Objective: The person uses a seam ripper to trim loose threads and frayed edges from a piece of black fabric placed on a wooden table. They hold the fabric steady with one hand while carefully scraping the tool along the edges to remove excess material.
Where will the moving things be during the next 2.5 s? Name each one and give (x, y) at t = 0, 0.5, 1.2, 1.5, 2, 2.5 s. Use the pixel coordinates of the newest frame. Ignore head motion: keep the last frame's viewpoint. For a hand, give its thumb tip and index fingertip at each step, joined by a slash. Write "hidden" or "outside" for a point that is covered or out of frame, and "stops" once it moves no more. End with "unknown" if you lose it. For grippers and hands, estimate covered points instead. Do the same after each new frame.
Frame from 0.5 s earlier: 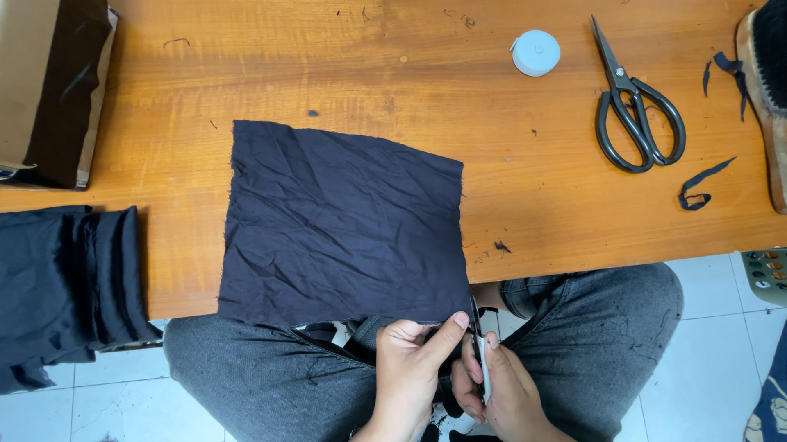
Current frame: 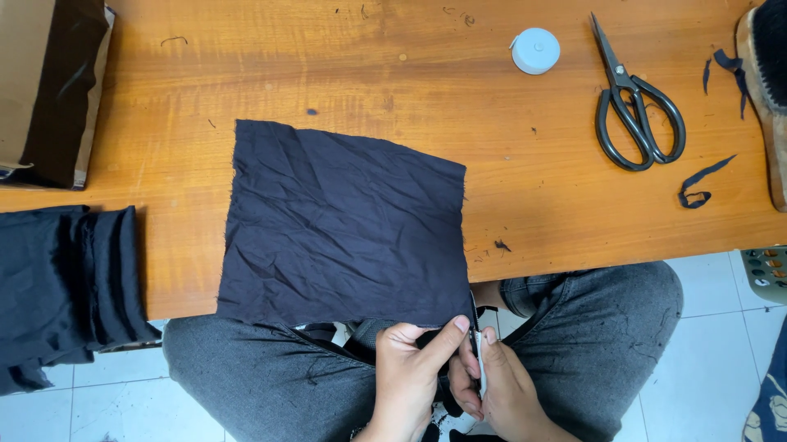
right hand: (484, 331)/(471, 382) (483, 331)/(471, 383) (483, 327)/(469, 398) (487, 325)/(471, 395) stops

